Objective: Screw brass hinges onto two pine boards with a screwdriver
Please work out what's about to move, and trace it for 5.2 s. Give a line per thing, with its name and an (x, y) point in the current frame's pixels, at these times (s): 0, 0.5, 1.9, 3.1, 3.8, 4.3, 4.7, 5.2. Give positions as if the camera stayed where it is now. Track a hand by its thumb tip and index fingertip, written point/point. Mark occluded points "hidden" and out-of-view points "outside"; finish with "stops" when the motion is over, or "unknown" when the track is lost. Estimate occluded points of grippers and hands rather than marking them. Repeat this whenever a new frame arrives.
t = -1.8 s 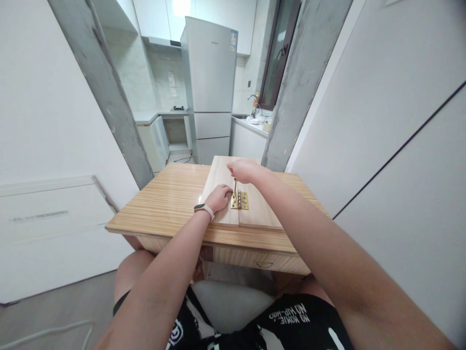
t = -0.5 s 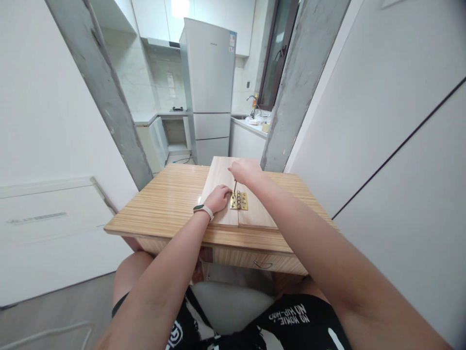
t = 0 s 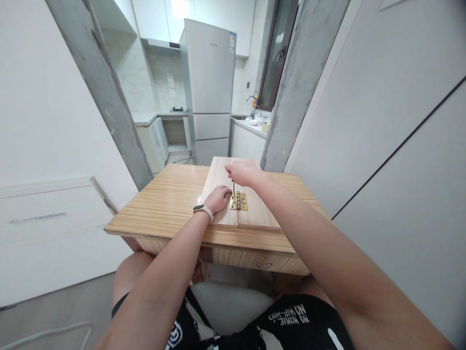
right hand: (229, 176)/(229, 174) (227, 168)/(236, 169) (231, 174)/(230, 171) (230, 175)/(229, 171) (227, 171)/(232, 170) (225, 172)/(231, 165) (228, 171)/(233, 169) (231, 175)/(232, 170)

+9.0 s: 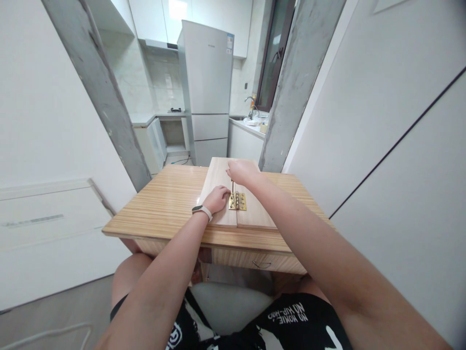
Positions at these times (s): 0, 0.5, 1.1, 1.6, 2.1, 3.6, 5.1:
right hand: (228, 170)/(231, 170) (233, 179)/(234, 175) (230, 172)/(231, 163) (228, 176)/(233, 172) (230, 174)/(231, 170) (221, 168)/(232, 169) (231, 172)/(231, 166)

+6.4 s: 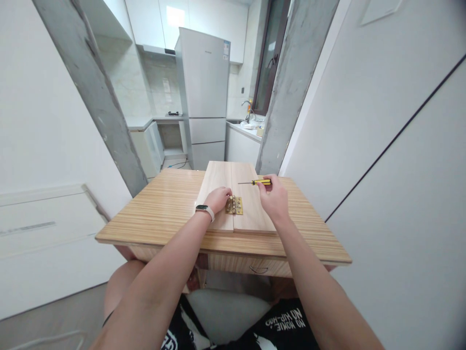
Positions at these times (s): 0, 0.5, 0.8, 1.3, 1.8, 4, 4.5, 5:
yellow and black screwdriver: (256, 182) (261, 192) (259, 194) (264, 185) (252, 183) hidden (242, 183) hidden
left hand: (228, 196)/(232, 197) (231, 195)/(229, 198) (231, 190)/(228, 194) (220, 193)/(219, 193) stops
right hand: (260, 182)/(261, 178) (265, 193)/(269, 191) (264, 194)/(268, 192) (269, 185)/(275, 181) (255, 180)/(256, 175) unknown

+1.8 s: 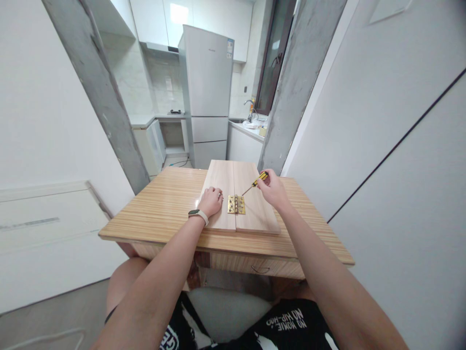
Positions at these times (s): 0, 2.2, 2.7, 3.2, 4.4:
yellow and black screwdriver: (256, 183) hidden (245, 183) hidden (244, 186)

